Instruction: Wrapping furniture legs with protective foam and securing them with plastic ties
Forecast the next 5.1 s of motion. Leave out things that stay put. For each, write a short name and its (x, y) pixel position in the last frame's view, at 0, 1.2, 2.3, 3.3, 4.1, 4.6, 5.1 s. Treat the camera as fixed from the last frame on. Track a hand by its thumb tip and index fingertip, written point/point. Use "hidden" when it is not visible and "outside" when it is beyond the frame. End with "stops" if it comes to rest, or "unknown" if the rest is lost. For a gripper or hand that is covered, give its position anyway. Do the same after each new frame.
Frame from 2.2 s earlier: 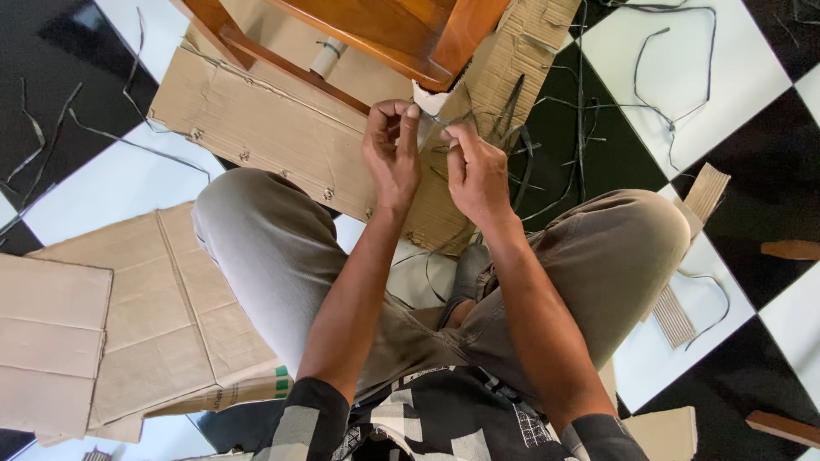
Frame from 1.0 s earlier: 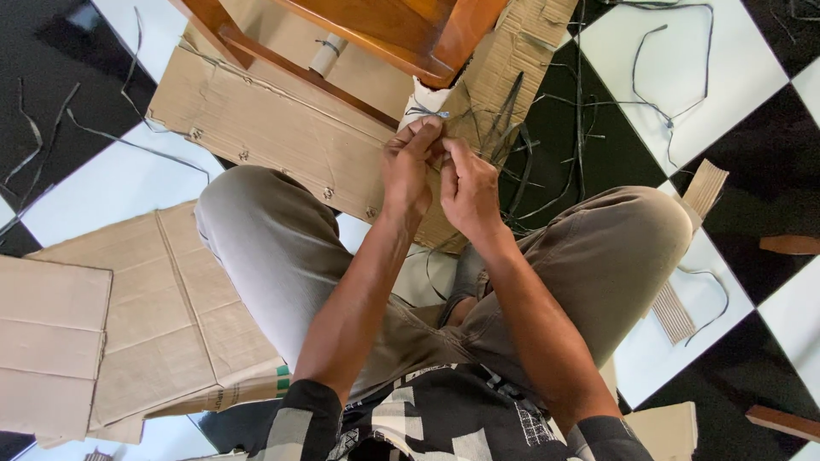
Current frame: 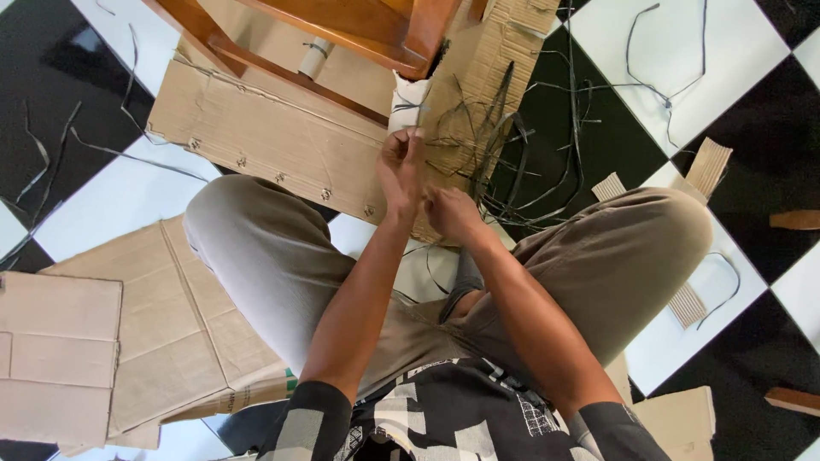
black plastic tie: hidden (466, 202) (453, 187) (440, 203) (390, 197) (306, 236) (299, 255)
left hand: (418, 131)/(422, 139) (455, 201)/(454, 197) (438, 206)/(434, 206) (445, 188)/(437, 191) (384, 188)/(390, 195) (281, 239)/(287, 233) (262, 263)/(268, 256)
right hand: (427, 196)/(432, 203) (474, 213)/(471, 208) (465, 176)/(470, 160) (437, 219)/(436, 212) (398, 197)/(397, 207) (317, 228)/(325, 229) (317, 244)/(326, 248)

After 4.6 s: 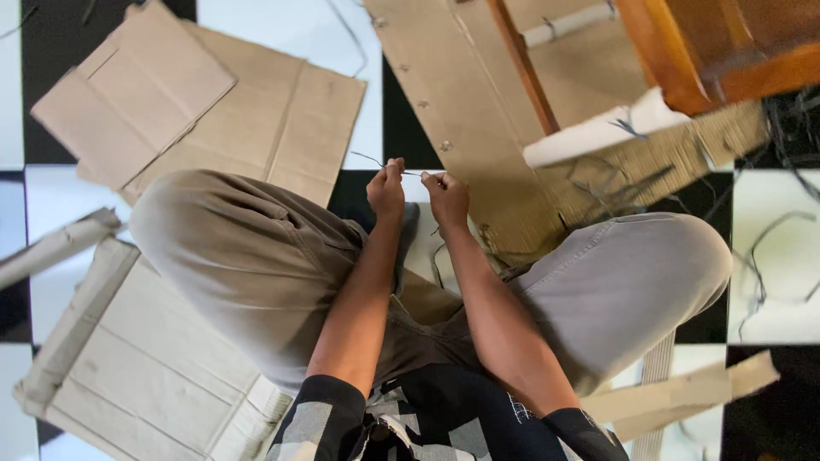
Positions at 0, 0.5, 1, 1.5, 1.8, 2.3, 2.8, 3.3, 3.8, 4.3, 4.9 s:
black plastic tie: (410, 173) (394, 182) (399, 179) (393, 180) (409, 172) (470, 173) (575, 150) (584, 139) (564, 125) (565, 141) (551, 150)
left hand: (392, 159)/(398, 158) (362, 164)/(369, 163) (395, 174)/(396, 174) (386, 174)/(389, 176) (404, 165)/(405, 169) (439, 151)/(440, 154) (540, 133)/(549, 115) (543, 132)/(581, 115) (534, 124)/(546, 114) (538, 145)/(535, 143) (526, 148)/(524, 149)
right hand: (425, 174)/(427, 180) (416, 187)/(418, 195) (413, 183)/(413, 198) (405, 191)/(407, 190) (416, 178)/(419, 184) (515, 194)/(513, 200) (627, 170)/(618, 169) (598, 159)/(603, 139) (604, 155)/(604, 146) (593, 169)/(588, 162) (581, 176)/(575, 170)

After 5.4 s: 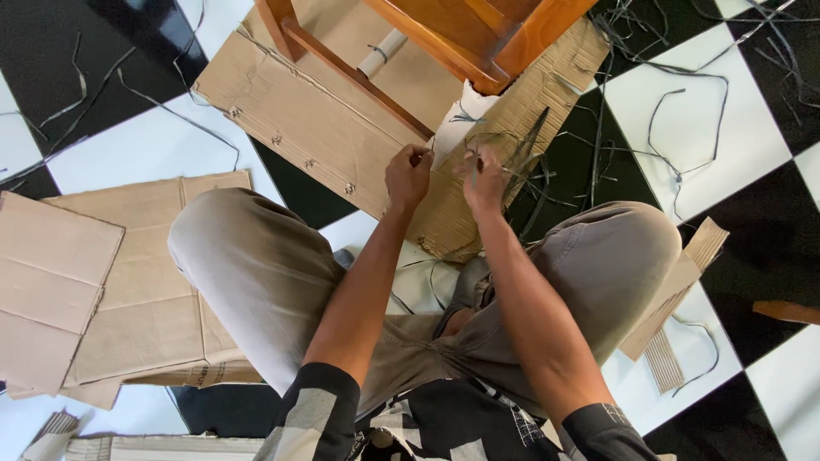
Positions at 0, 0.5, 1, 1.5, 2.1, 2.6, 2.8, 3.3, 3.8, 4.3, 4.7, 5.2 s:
left hand: (428, 155)/(428, 155) (439, 165)/(439, 164) (443, 155)/(444, 154) (446, 160)/(448, 159) (444, 165)/(443, 166) (449, 175)/(449, 170) (447, 179)/(450, 172) (444, 179)/(445, 168) (444, 165)/(442, 163) (436, 157)/(442, 161) (439, 151)/(446, 154) (444, 169)/(448, 162)
right hand: (474, 151)/(469, 147) (456, 172)/(451, 164) (462, 165)/(457, 157) (463, 175)/(457, 169) (463, 174)/(461, 161) (454, 160)/(460, 158) (457, 161)/(459, 160) (461, 167)/(454, 156) (460, 170)/(455, 165) (456, 167)/(457, 164) stops

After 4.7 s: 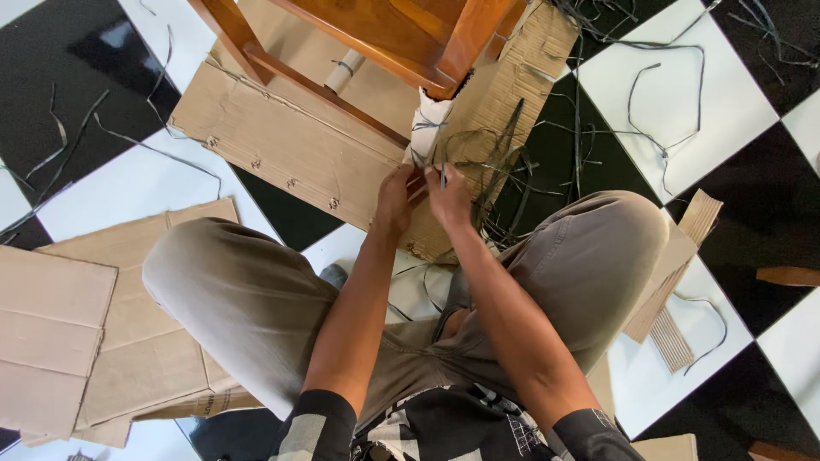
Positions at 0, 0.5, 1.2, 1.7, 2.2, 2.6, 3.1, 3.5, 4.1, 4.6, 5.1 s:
left hand: (411, 161)/(418, 163) (418, 178)/(421, 170) (414, 180)/(415, 174) (406, 169)/(407, 166) (405, 170)/(412, 163) (409, 174)/(420, 172) (404, 175)/(408, 171) (415, 183)/(421, 173) (425, 181)/(422, 183) (421, 185)/(417, 183) (421, 192)/(426, 191)
right hand: (434, 169)/(436, 170) (434, 171)/(437, 167) (428, 178)/(429, 172) (444, 167)/(447, 171) (448, 164)/(446, 159) (433, 180)/(435, 182) (438, 169)/(429, 162) (435, 179)/(434, 169) (415, 198)/(422, 184) (434, 173)/(432, 171) (420, 175)/(427, 175)

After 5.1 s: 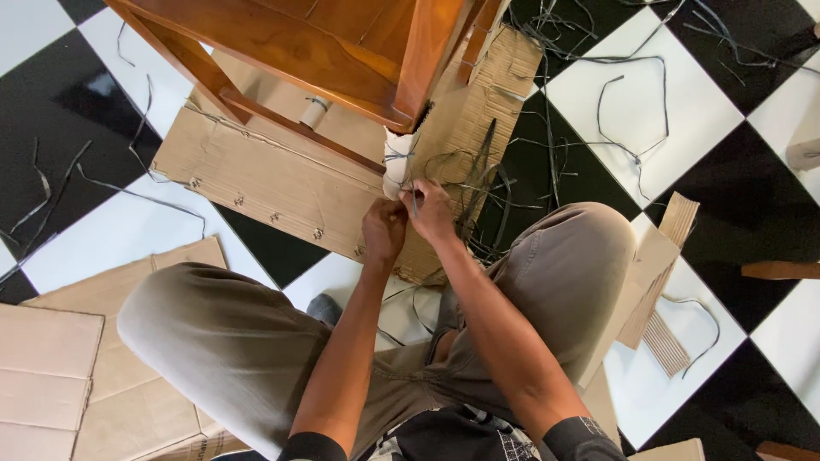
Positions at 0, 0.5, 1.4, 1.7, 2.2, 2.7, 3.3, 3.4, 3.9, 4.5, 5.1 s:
left hand: (404, 210)/(409, 208) (400, 209)/(404, 204) (393, 200)/(400, 192) (374, 183)/(375, 179) (394, 189)/(395, 192) (393, 190)/(396, 194) (395, 189)/(398, 196) (396, 188)/(398, 197) (393, 190)/(396, 197) (393, 193)/(393, 191) (395, 191)/(398, 196)

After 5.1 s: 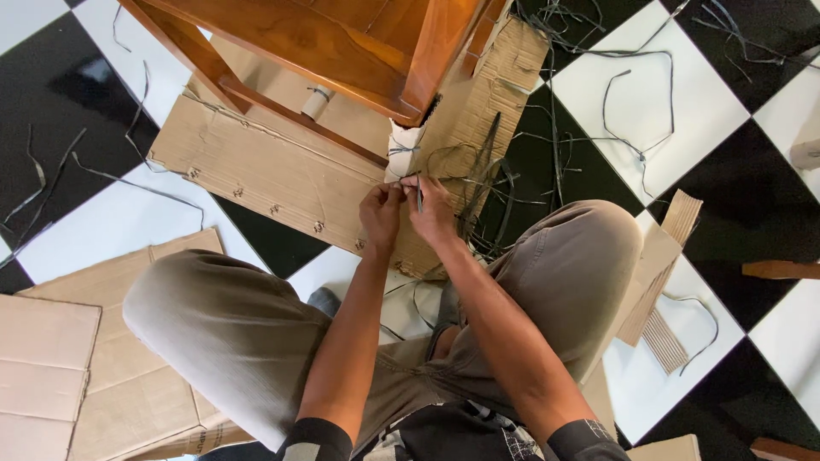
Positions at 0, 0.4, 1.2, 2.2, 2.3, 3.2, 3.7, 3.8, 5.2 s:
small metal cutter blade: hidden hidden hidden (415, 205) (415, 205) (414, 206) (410, 209) (410, 208) (423, 182)
left hand: (396, 186)/(399, 190) (392, 185)/(396, 187) (383, 178)/(388, 180) (398, 188)/(400, 188) (399, 188)/(399, 188) (402, 191)/(403, 192) (398, 191)/(399, 192) (399, 190)/(400, 192) (409, 225)/(404, 224)
right hand: (407, 190)/(402, 184) (412, 190)/(414, 187) (415, 197)/(418, 197) (413, 212)/(416, 189) (415, 223)/(420, 186) (412, 223)/(415, 198) (408, 233)/(407, 201) (410, 225)/(405, 203) (430, 242)/(439, 235)

